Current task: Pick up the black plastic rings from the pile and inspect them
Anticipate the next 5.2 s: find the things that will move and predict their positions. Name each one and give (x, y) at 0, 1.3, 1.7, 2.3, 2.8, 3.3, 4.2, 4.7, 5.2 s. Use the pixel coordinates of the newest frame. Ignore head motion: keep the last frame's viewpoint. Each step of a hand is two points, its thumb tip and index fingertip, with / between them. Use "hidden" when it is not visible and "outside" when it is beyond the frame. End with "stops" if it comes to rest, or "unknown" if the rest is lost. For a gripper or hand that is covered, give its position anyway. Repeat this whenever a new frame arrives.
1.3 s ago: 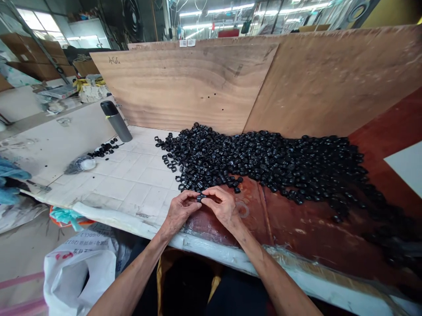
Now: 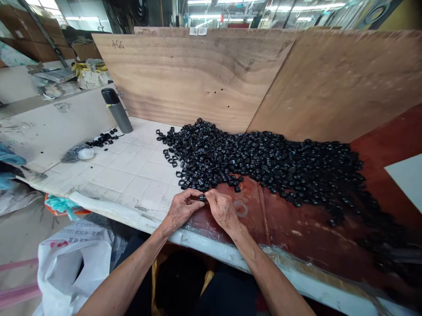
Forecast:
black plastic ring: (202, 197) (192, 224) (196, 247) hidden hidden hidden hidden hidden hidden
left hand: (205, 203)/(203, 197) (194, 231)/(196, 226) (190, 254)/(199, 250) (192, 197)/(193, 198) (196, 201)/(194, 192) (198, 200)/(198, 193) stops
right hand: (208, 193)/(204, 201) (197, 227)/(194, 228) (202, 238)/(204, 244) (205, 200)/(200, 195) (201, 197)/(200, 192) (202, 195)/(200, 193) (202, 198)/(199, 197) (201, 197)/(199, 193) (201, 198)/(197, 196)

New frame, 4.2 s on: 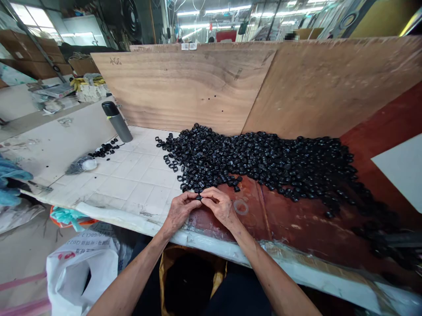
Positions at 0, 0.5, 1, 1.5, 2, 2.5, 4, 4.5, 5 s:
black plastic ring: (199, 197) (199, 197) (199, 198) (201, 199) (200, 197) (199, 197) (221, 228) (227, 217) hidden
left hand: (201, 202)/(199, 198) (200, 201)/(199, 197) (200, 201)/(199, 197) (202, 202)/(200, 198) (199, 200)/(197, 195) (200, 203)/(199, 199) (198, 199)/(199, 192) (203, 200)/(201, 200) (192, 201)/(194, 192)
right hand: (203, 199)/(201, 199) (202, 199)/(200, 195) (202, 199)/(199, 198) (206, 194)/(203, 191) (204, 196)/(206, 206) (202, 200)/(203, 200) (219, 201)/(215, 194) (216, 214)/(220, 214) (205, 228)/(206, 233)

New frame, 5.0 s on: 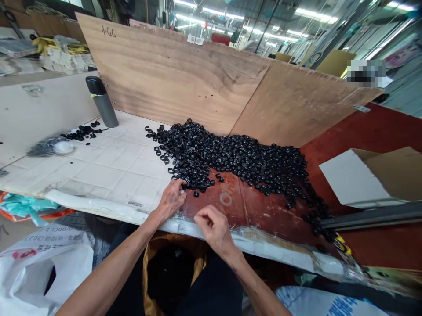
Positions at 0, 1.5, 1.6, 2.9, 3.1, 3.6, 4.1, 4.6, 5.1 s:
black plastic ring: (183, 186) (190, 191) (189, 192) (187, 192) (188, 191) (188, 192) (188, 192) (188, 194) (188, 196)
left hand: (183, 193)/(186, 184) (188, 196)/(185, 190) (188, 196)/(185, 191) (189, 195)/(188, 190) (189, 195)/(187, 189) (188, 195)/(188, 189) (189, 195)/(188, 190) (188, 197)/(190, 192) (184, 203)/(189, 199)
right hand: (198, 216)/(198, 220) (193, 194)/(190, 192) (192, 195)/(191, 191) (192, 191)/(191, 198) (191, 193)/(190, 194) (194, 191)/(195, 197) (192, 192)/(191, 196) (191, 191)/(191, 195) (189, 198)/(190, 199)

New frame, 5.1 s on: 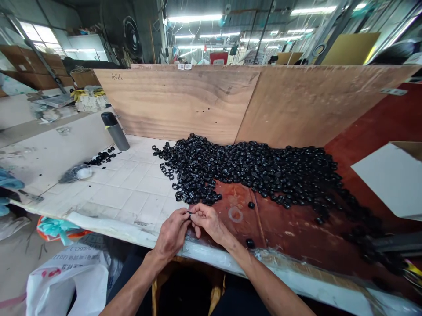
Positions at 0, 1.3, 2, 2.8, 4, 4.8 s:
left hand: (186, 222)/(191, 217) (193, 212)/(193, 203) stops
right hand: (191, 217)/(192, 217) (206, 201)/(204, 199) (200, 208)/(198, 206) (199, 208)/(198, 202) (197, 208)/(201, 216) (197, 209)/(201, 214)

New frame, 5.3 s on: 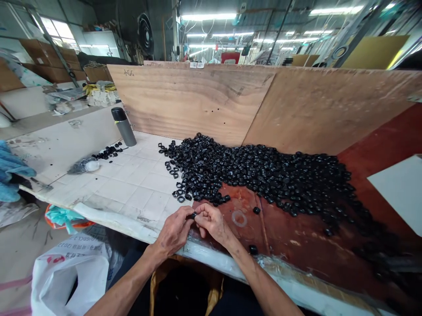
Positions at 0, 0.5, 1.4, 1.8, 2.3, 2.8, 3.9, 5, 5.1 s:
black plastic ring: hidden (181, 199) (193, 208) (195, 204) (195, 206) (196, 208) (193, 206) hidden hidden
left hand: (189, 221)/(196, 214) (182, 208)/(179, 198) (192, 213)/(195, 202) (193, 209)/(195, 201) (193, 211)/(196, 203) (196, 211)/(196, 205) (193, 209)/(195, 204) (195, 200)/(198, 197) (193, 200)/(197, 202)
right hand: (196, 216)/(197, 217) (206, 209)/(205, 209) (202, 209)/(199, 205) (200, 209)/(200, 204) (200, 209)/(197, 206) (200, 209)/(198, 208) (197, 210)/(200, 216) (210, 203)/(207, 195) (210, 203)/(208, 198)

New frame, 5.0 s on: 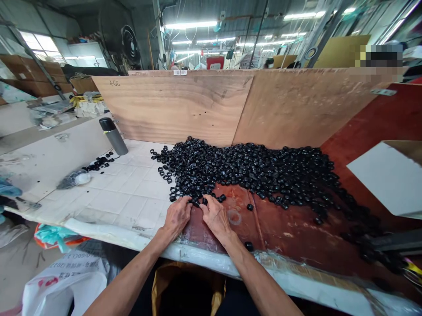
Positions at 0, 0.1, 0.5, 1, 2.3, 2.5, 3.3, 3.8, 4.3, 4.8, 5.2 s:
black plastic ring: hidden hidden hidden hidden hidden hidden hidden hidden (182, 201) (185, 212) (186, 211)
left hand: (189, 204)/(193, 201) (188, 204)/(191, 205) (192, 216)/(193, 207) (190, 216)/(192, 207) (193, 216)/(194, 209) (193, 216)/(193, 209) (192, 214)/(193, 208) (191, 217)/(194, 211) (185, 220)/(184, 216) (177, 210)/(185, 206) (187, 215)/(188, 209)
right hand: (204, 206)/(201, 198) (205, 205)/(202, 201) (210, 209)/(207, 201) (200, 209)/(197, 205) (195, 212)/(194, 206) (196, 212)/(194, 209) (196, 211)/(197, 218) (194, 213)/(194, 214) (197, 212)/(198, 209) (200, 213)/(196, 209) (198, 208)/(200, 208)

